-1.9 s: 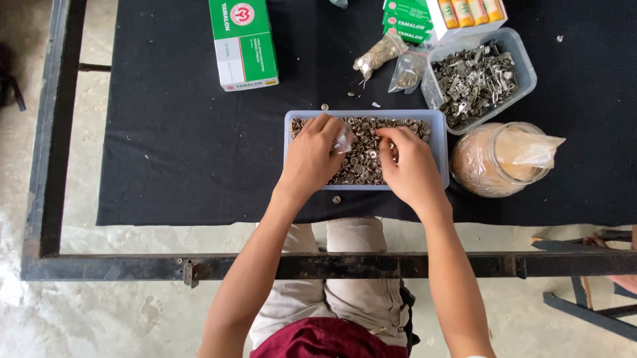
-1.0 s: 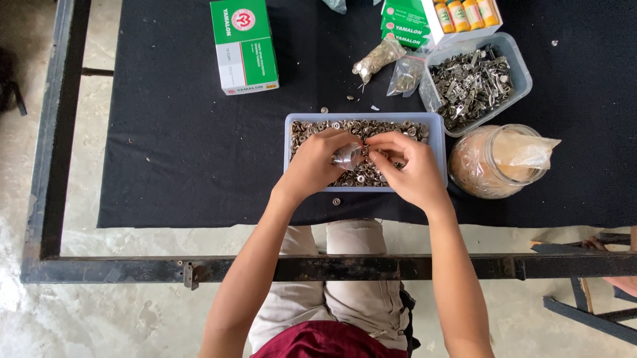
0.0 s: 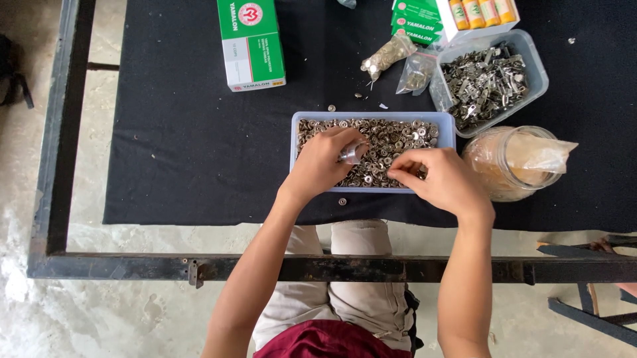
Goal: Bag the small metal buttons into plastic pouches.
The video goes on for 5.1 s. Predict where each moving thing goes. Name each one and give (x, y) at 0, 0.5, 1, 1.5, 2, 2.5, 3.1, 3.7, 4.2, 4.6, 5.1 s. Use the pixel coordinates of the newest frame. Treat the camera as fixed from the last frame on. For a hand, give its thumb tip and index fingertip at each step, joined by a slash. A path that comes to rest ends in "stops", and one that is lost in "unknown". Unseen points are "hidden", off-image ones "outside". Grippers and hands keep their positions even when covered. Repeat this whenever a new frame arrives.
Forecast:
small clear plastic pouch: (353, 152) (354, 152) (353, 151) (353, 156) (359, 151) (369, 153) (394, 62) (393, 56) stops
small clear plastic pouch: (540, 155) (540, 155) (540, 155) (540, 155) (540, 155) (540, 155) (540, 155) (540, 155) (540, 155) (531, 151) (498, 126)
left hand: (359, 151)/(363, 147) (364, 151)/(369, 145) (366, 148)/(371, 142) (374, 164)/(371, 146) (375, 167)/(377, 131) (375, 153)/(378, 153) (371, 144)/(365, 127) (370, 154)/(364, 127) (364, 144)/(361, 136) (365, 147)/(363, 129) (376, 148)/(376, 130)
right hand: (397, 175)/(392, 171) (385, 144)/(380, 139) (383, 148)/(379, 138) (370, 156)/(369, 154) (373, 155)/(372, 155) (377, 152)/(377, 144) (406, 59)/(405, 58) (436, 96)/(456, 84) (495, 164)/(523, 147) (499, 159)/(508, 150) (524, 140)/(524, 145)

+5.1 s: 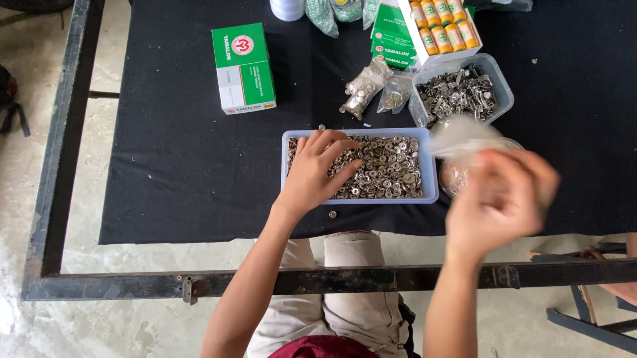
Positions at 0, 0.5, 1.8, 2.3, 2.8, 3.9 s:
small clear plastic pouch: (464, 139) (366, 147) (384, 182) (370, 189) (381, 197) (388, 205)
left hand: (360, 162)/(359, 146) (352, 150)/(355, 155) (393, 168)/(393, 160) (395, 175)/(390, 174) (387, 177)/(400, 172) (389, 181)/(396, 182)
right hand: (485, 150)/(486, 155) (375, 161)/(398, 135) (421, 174)/(434, 158) (392, 180)/(390, 173) (390, 179)/(395, 178) (394, 192)/(405, 195)

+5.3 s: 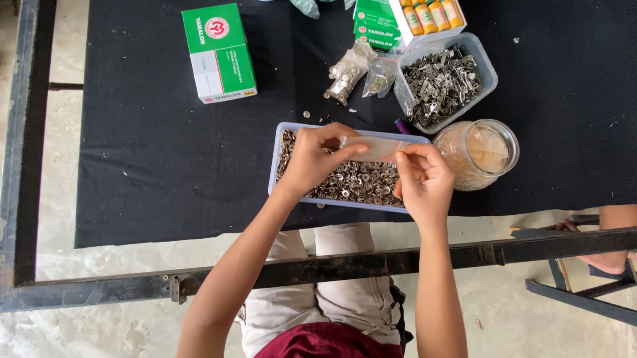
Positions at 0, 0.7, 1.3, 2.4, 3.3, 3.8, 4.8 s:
small clear plastic pouch: (374, 149) (378, 164) (364, 155) (366, 162) (361, 155) (358, 161) (359, 166)
left hand: (365, 151)/(361, 141) (373, 184)/(394, 149) (375, 168)/(377, 140) (377, 178)/(376, 150) (372, 165)/(382, 141) (368, 168)/(379, 147) (377, 181)/(379, 154)
right hand: (400, 157)/(400, 153) (378, 161)/(376, 152) (378, 176)/(374, 150) (384, 163)/(383, 157) (378, 160)/(381, 160) (369, 168)/(374, 160) (381, 165)/(382, 165)

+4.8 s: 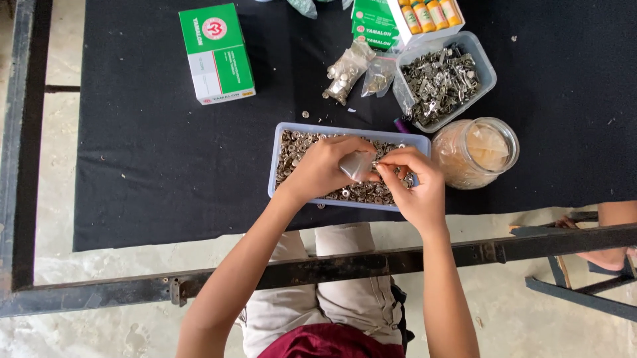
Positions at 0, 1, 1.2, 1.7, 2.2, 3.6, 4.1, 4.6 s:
small clear plastic pouch: (356, 165) (356, 152) (359, 152) (363, 161) (359, 146) (356, 139) (356, 136) (345, 123)
left hand: (375, 180)/(376, 153) (378, 163)/(377, 141) (377, 167)/(377, 139) (377, 178)/(381, 145) (375, 157)/(376, 130) (372, 152)/(371, 119) (372, 150)/(368, 116) (355, 129)/(352, 103)
right hand: (378, 164)/(379, 164) (386, 172)/(381, 164) (382, 166)/(385, 158) (388, 159)/(390, 152) (384, 192)/(379, 187) (356, 192)/(355, 182) (358, 191)/(352, 181) (358, 176)/(358, 168)

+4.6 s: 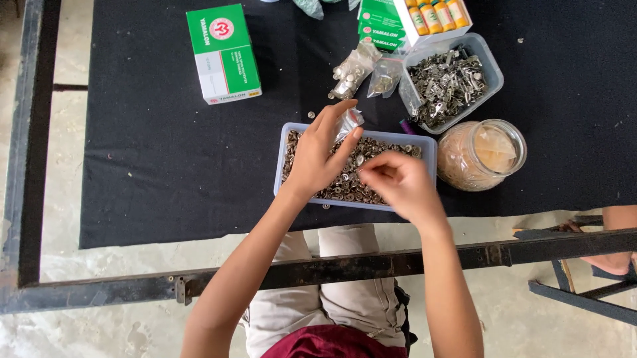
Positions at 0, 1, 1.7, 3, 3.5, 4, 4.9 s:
small clear plastic pouch: (348, 123) (350, 130) (363, 148) (333, 116) (333, 114) (344, 116) (328, 112)
left hand: (358, 130)/(356, 103) (370, 140)/(362, 102) (372, 165)/(375, 122) (340, 116)/(332, 99) (343, 115)/(332, 98) (347, 118)/(350, 102) (334, 113)/(337, 90)
right hand: (361, 177)/(361, 168) (375, 148)/(369, 142) (403, 159)/(390, 124) (370, 164)/(365, 151) (356, 170)/(348, 164) (357, 169)/(352, 165) (359, 184)/(353, 178)

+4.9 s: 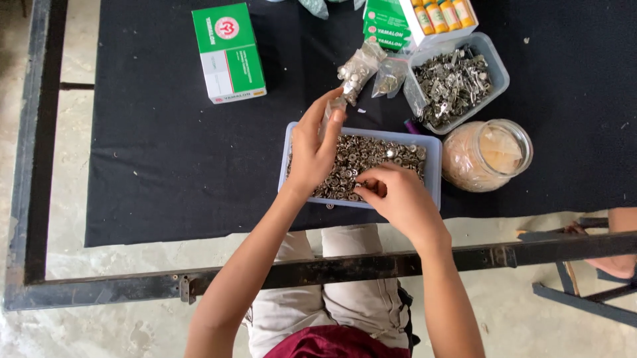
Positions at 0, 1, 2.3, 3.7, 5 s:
small clear plastic pouch: (333, 112) (346, 127) (354, 148) (364, 164) (360, 150)
left hand: (339, 114)/(343, 91) (363, 131)/(364, 103) (377, 158)/(382, 143) (389, 185)/(385, 153) (384, 172)/(381, 134)
right hand: (363, 185)/(357, 179) (358, 169)/(358, 159) (376, 165)/(383, 159) (385, 158)/(388, 162) (385, 156)/(375, 153)

